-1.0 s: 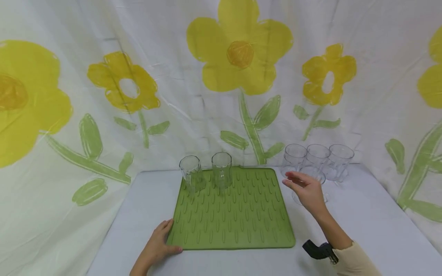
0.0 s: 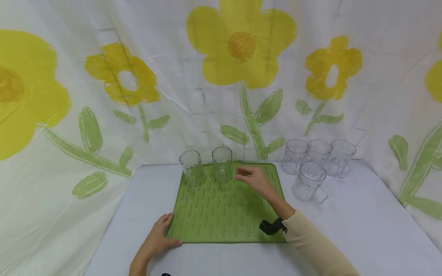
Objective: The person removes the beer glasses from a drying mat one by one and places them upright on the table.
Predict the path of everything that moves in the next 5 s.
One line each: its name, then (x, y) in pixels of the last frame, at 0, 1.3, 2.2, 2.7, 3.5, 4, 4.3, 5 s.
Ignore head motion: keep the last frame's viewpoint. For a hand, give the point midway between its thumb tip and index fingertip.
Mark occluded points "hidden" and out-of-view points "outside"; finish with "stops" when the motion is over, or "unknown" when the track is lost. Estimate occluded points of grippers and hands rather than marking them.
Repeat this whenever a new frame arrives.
clear glass beer mug: (222, 165) (222, 164) (224, 165) (226, 165) (228, 164) (231, 164) (234, 165) (241, 165)
right hand: (232, 173) (215, 176) (221, 176) (227, 175) (233, 172) (237, 172) (241, 171) (250, 171)

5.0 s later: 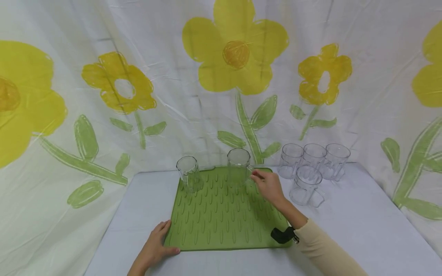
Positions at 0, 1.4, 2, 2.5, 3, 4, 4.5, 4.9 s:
clear glass beer mug: (238, 170) (254, 181) (252, 189) (251, 190) (250, 188) (248, 183) (247, 181) (245, 181)
right hand: (247, 176) (269, 190) (269, 195) (267, 195) (266, 194) stops

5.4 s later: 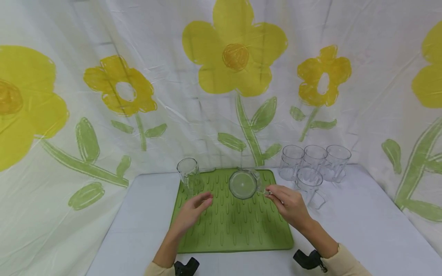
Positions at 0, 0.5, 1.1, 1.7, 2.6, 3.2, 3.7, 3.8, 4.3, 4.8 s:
clear glass beer mug: (244, 183) (243, 185) (241, 188) (237, 194) (237, 194) (237, 193) (237, 193) (237, 194) (239, 200) (241, 205)
left hand: (209, 196) (218, 191) (226, 187) (227, 186) (229, 187) (231, 191) (233, 194) (232, 194) (234, 200) (235, 206)
right hand: (264, 194) (261, 195) (259, 200) (256, 205) (254, 205) (253, 206) (257, 199) (258, 196) (261, 190) (261, 191)

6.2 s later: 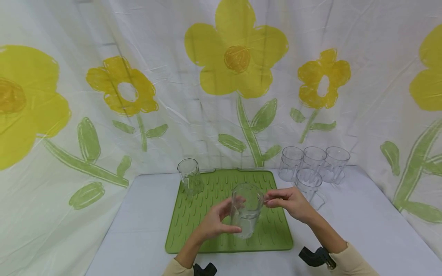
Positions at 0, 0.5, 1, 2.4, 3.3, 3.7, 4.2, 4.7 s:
clear glass beer mug: (246, 210) (249, 209) (252, 202) (280, 167) (310, 156) (326, 155) (345, 157) (350, 161)
left hand: (240, 213) (240, 212) (241, 210) (210, 213) (185, 221) (176, 227) (172, 234) (174, 237)
right hand: (264, 200) (267, 199) (272, 194) (300, 173) (330, 165) (346, 165) (366, 167) (372, 171)

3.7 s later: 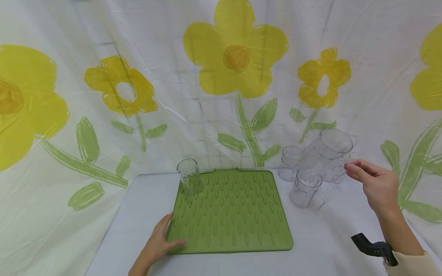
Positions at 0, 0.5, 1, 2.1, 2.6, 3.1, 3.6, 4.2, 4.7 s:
clear glass beer mug: (326, 156) (345, 157) (350, 161) (337, 184) (332, 188) stops
left hand: (176, 227) (171, 234) (173, 237) (173, 238) unknown
right hand: (346, 165) (367, 167) (372, 171) (355, 194) (346, 198) (345, 200) (356, 192) (324, 178) (274, 171)

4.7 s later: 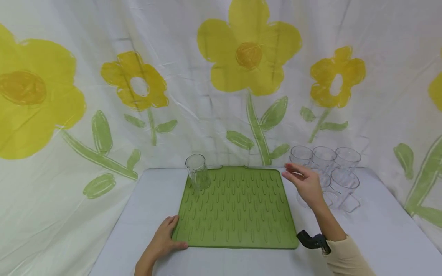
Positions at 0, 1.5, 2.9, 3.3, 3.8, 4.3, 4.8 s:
clear glass beer mug: (198, 172) (198, 172) (198, 172) (199, 172) (202, 171) (203, 172) (209, 170)
right hand: (282, 169) (193, 186) (189, 186) (194, 185) (200, 181) (204, 180) (214, 175)

